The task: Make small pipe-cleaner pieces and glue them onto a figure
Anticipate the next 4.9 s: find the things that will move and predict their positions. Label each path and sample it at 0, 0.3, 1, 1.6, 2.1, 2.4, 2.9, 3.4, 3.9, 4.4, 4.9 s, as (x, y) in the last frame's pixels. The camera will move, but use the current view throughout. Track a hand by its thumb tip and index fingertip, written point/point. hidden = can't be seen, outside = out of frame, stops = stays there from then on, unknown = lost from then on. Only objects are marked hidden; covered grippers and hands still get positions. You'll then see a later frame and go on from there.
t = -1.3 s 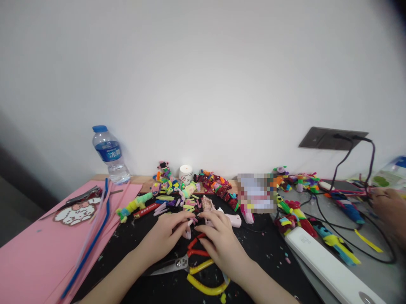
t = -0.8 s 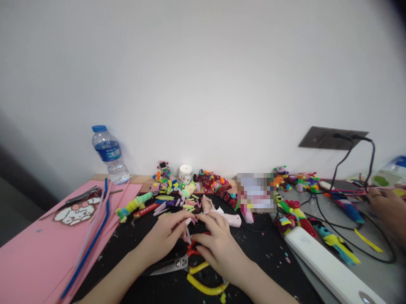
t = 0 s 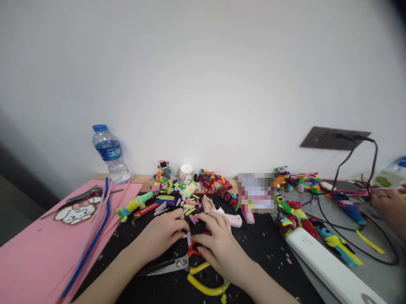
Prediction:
short lilac pipe-cleaner piece: (189, 239) (197, 231) (196, 231) (198, 235) (199, 236) (200, 238) (198, 237) (199, 237) (201, 234) (200, 231) (200, 229)
left hand: (183, 231)/(189, 234) (185, 232)/(188, 235) (191, 230)/(190, 238) (191, 232)/(190, 238) (193, 232)/(188, 242) (192, 234)/(187, 243) (195, 237)/(193, 242) (196, 236)/(200, 242) (195, 234)/(201, 239) (192, 230)/(197, 236) (190, 228)/(196, 231)
right hand: (200, 246)/(192, 241) (206, 235)/(198, 234) (211, 234)/(200, 230) (211, 231)/(206, 227) (204, 237)/(200, 233) (204, 237)/(200, 233) (205, 235)/(200, 236) (206, 234)/(201, 235) (207, 233)/(202, 233) (211, 230)/(205, 234) (211, 228)/(205, 230)

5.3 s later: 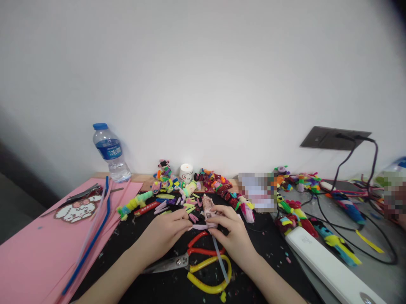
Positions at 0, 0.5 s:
short lilac pipe-cleaner piece: (199, 227) (193, 233)
left hand: (189, 226)/(192, 232) (185, 231)/(185, 240)
right hand: (211, 226)/(206, 222) (209, 237)/(199, 235)

